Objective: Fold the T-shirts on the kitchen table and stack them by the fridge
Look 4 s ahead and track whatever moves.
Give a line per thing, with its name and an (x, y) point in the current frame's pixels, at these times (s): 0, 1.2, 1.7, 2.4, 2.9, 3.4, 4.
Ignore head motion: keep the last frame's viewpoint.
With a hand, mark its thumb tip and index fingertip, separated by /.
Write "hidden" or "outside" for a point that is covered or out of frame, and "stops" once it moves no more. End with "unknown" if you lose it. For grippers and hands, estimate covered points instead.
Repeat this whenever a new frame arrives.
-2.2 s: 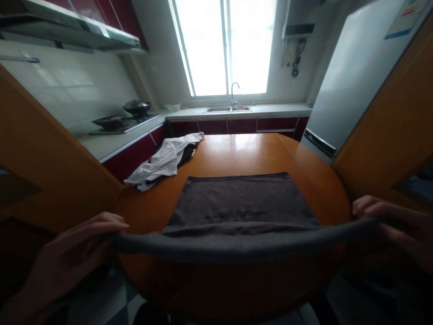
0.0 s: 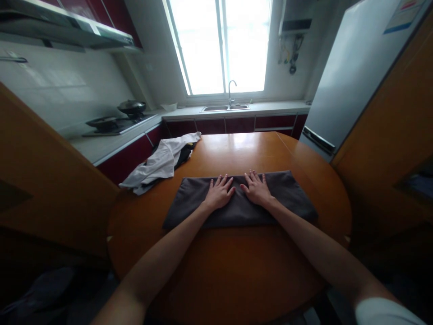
right hand: (240, 184)/(245, 174) (245, 182)/(247, 170) (240, 187)/(243, 176) (249, 181)/(253, 171) (249, 181)/(253, 172) (246, 184)/(248, 175) (245, 186)/(248, 176)

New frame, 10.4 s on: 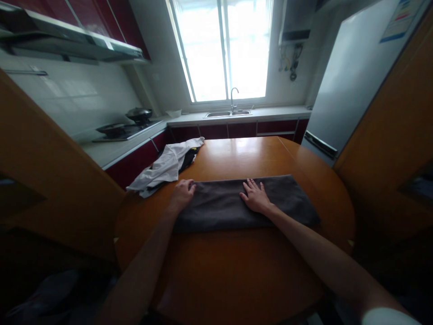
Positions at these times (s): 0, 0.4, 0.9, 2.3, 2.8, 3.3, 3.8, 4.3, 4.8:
dark grey T-shirt: (242, 204) (242, 204) (241, 204) (242, 205) (242, 204) (256, 201) (256, 200) (256, 200) (260, 192)
left hand: (196, 186)/(195, 182) (190, 194)/(181, 200) (192, 197)/(183, 202) (193, 194)/(190, 197) (193, 187)/(193, 187) (221, 196)/(220, 189) (217, 194)/(220, 187) (209, 187)/(213, 179) (219, 193)/(223, 191)
right hand: (241, 193)/(243, 183) (241, 193)/(244, 183) (240, 193)/(243, 183) (241, 193)/(243, 183) (241, 189)/(243, 180) (225, 195)/(223, 199) (216, 193)/(217, 196) (222, 191)/(219, 188) (263, 169)/(259, 167)

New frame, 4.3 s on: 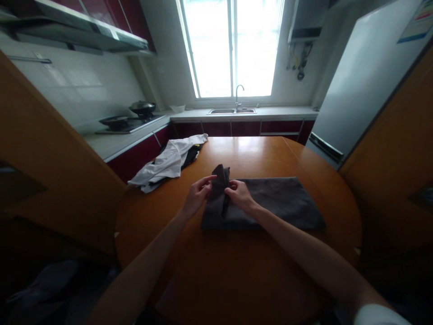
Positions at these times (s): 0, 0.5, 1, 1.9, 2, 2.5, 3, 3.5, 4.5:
dark grey T-shirt: (261, 201) (265, 193) (277, 198) (279, 199) (280, 198) (280, 201) (280, 201) (284, 202) (284, 202)
left hand: (212, 186)/(217, 177) (222, 193)/(226, 191) (228, 197)/(231, 196) (230, 197)/(232, 197) (231, 198)/(232, 198) (231, 199)/(233, 200) (231, 199)/(233, 198) (267, 190)/(267, 179) (270, 225)/(278, 210)
right hand: (225, 190)/(223, 186) (270, 170)/(265, 168) (296, 183)/(292, 183) (299, 180)/(300, 184) (301, 179)/(302, 183) (297, 177)/(304, 186) (296, 176)/(297, 177) (283, 178)/(283, 170) (289, 182)/(289, 172)

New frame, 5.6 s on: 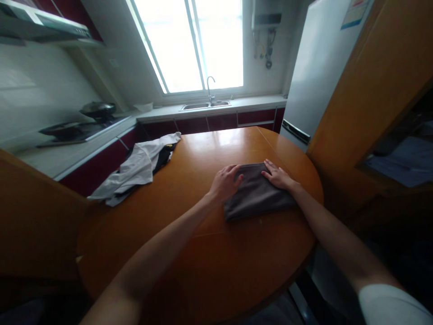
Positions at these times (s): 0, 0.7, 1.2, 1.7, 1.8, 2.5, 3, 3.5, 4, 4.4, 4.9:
dark grey T-shirt: (257, 190) (257, 190) (257, 190) (257, 190) (257, 190) (257, 190) (256, 189) (253, 188) (268, 163) (279, 147) (279, 148)
left hand: (241, 177)/(241, 168) (247, 182)/(245, 168) (261, 207)/(264, 192) (255, 201)/(258, 187) (257, 206)/(260, 192) (266, 178)/(264, 168) (231, 176)/(235, 173) (210, 183)/(214, 182) (211, 184)/(214, 185) stops

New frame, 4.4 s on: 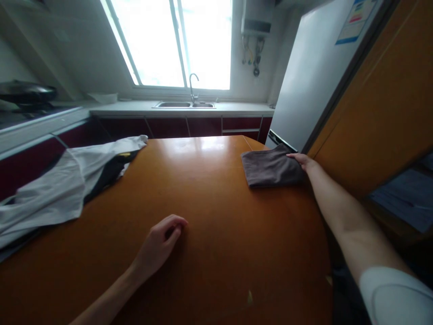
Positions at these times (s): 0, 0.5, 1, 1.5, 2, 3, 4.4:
left hand: (181, 226)/(186, 228) (183, 227)/(187, 229) (184, 228)/(188, 230) (184, 229)/(189, 230) (184, 230)/(190, 231) (188, 234)/(193, 233) (80, 213)/(74, 196)
right hand: (285, 157)/(282, 161) (282, 152)/(285, 151) (273, 152)/(277, 147) (245, 175)/(247, 166) (272, 171)/(276, 167) unknown

